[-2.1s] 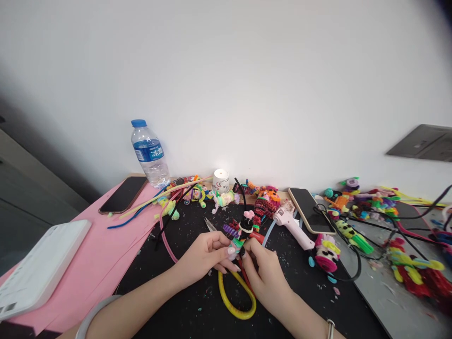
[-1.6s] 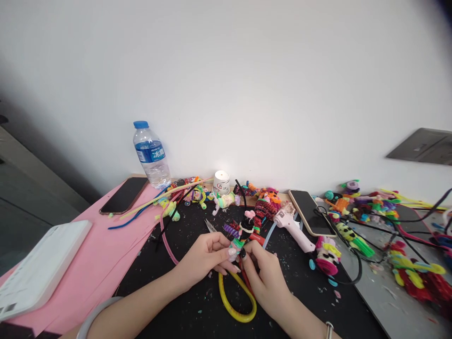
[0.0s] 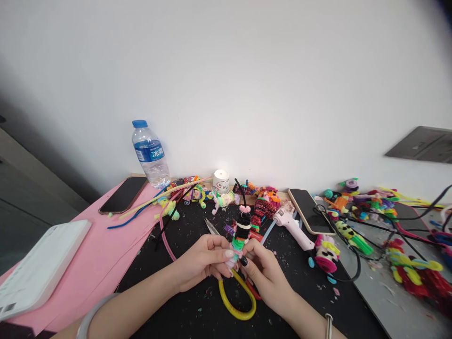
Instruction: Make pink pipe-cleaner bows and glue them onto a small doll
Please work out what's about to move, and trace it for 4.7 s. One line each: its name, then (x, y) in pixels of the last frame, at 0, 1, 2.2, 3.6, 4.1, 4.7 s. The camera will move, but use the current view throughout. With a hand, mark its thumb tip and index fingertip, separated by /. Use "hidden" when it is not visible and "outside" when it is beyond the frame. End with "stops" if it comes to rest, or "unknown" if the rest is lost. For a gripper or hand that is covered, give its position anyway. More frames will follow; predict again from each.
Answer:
left hand: (235, 252)/(231, 257) (240, 259)/(238, 258) (240, 264)/(234, 266) (239, 256)/(241, 261) (239, 258)/(243, 258) (241, 260)/(243, 260)

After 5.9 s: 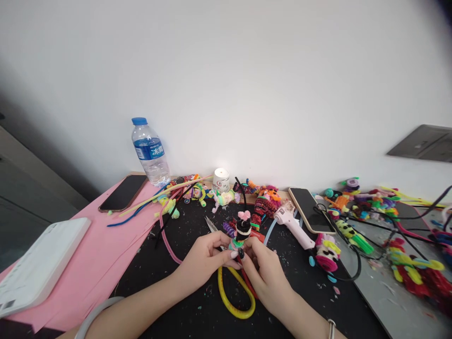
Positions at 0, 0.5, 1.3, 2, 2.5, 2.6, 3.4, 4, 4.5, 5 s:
right hand: (242, 253)/(242, 259) (243, 255)/(243, 256) (246, 253)/(244, 260) (245, 250)/(243, 259) (241, 251)/(239, 249) (241, 251)/(239, 250) (241, 251)/(239, 255) (240, 251)/(236, 249) (240, 249)/(240, 253) (240, 251)/(239, 256)

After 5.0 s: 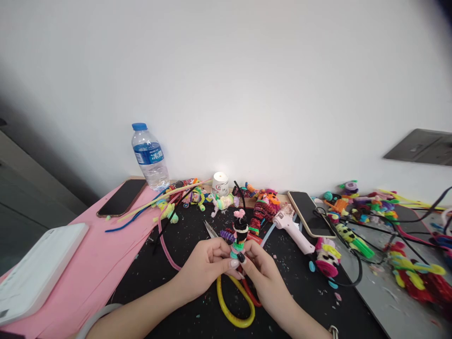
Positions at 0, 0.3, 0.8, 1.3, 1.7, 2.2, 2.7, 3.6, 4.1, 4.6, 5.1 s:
small pipe-cleaner doll with black hair and pink bow: (239, 238) (239, 235) (225, 218) (229, 224) (247, 243) (260, 233) (256, 233) (248, 237) (250, 235) (256, 223) (259, 221)
left hand: (240, 263)/(236, 261) (239, 258)/(239, 253) (224, 237)/(230, 233) (223, 234)/(221, 236) (237, 257)/(238, 256) (225, 239)/(225, 232) (227, 237)/(215, 234) (226, 237)/(224, 250) (215, 224)/(207, 244) (218, 229)/(218, 226) (208, 215)/(210, 214)
right hand: (239, 256)/(238, 262) (240, 254)/(235, 254) (258, 245)/(252, 248) (257, 245)/(250, 243) (243, 254)/(237, 246) (256, 242)/(252, 236) (253, 246)/(249, 239) (246, 258)/(238, 254) (248, 252)/(247, 254) (257, 245)/(261, 248) (260, 242)/(263, 244)

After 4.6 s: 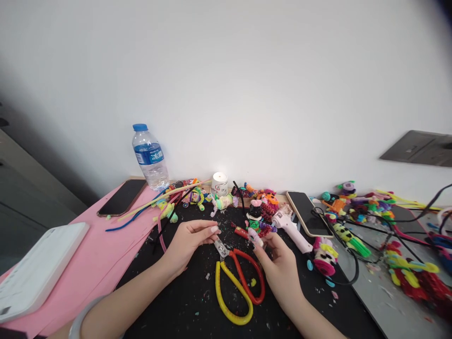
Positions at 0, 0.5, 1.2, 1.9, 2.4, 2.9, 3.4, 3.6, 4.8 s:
small pipe-cleaner doll with black hair and pink bow: (254, 222) (257, 220) (257, 221) (251, 223) (234, 236) (218, 218) (208, 210) (207, 208) (210, 213)
left hand: (217, 228)/(217, 226) (208, 214)/(209, 214) (205, 214)/(206, 211) (215, 226)/(218, 215) (231, 250)/(229, 226) (216, 222)/(216, 209) (206, 214)/(207, 202) (207, 214)/(206, 200) (215, 225)/(211, 205)
right hand: (256, 244)/(259, 247) (258, 241)/(261, 243) (258, 242)/(261, 241) (253, 245)/(255, 241) (242, 256)/(245, 253) (249, 250)/(245, 244) (257, 244)/(256, 258) (257, 243)/(257, 258) (258, 239)/(256, 250)

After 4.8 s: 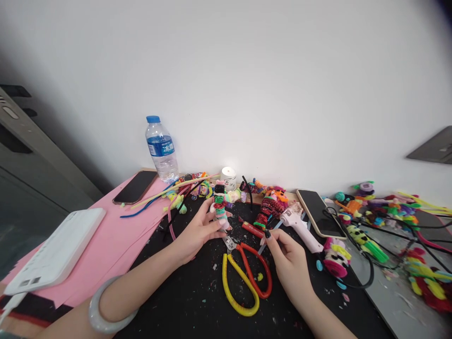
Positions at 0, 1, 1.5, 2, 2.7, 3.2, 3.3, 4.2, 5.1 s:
small pipe-cleaner doll with black hair and pink bow: (220, 206) (217, 201) (228, 220) stops
pale yellow pipe cleaner: (170, 188) (170, 188) (170, 188) (170, 188) (175, 186) (208, 200) (201, 202) (179, 181) (261, 234)
pink pipe cleaner: (169, 218) (169, 218) (169, 218) (169, 218) (170, 217) (175, 200) (175, 200) (174, 205) (220, 213)
left hand: (225, 218)/(220, 198) (223, 216)/(216, 195) (224, 225)/(225, 215) (176, 190)/(178, 180) (168, 188)/(174, 182) (203, 211)/(212, 206) (200, 208)/(211, 197) (164, 178)/(178, 176) (212, 217)/(217, 209)
right hand: (268, 235)/(265, 246) (269, 234)/(266, 246) (269, 235)/(266, 246) (269, 235)/(267, 246) (268, 235)/(266, 246) (267, 236)/(264, 247) (267, 235)/(264, 247) (268, 236)/(266, 248) (281, 235)/(269, 243)

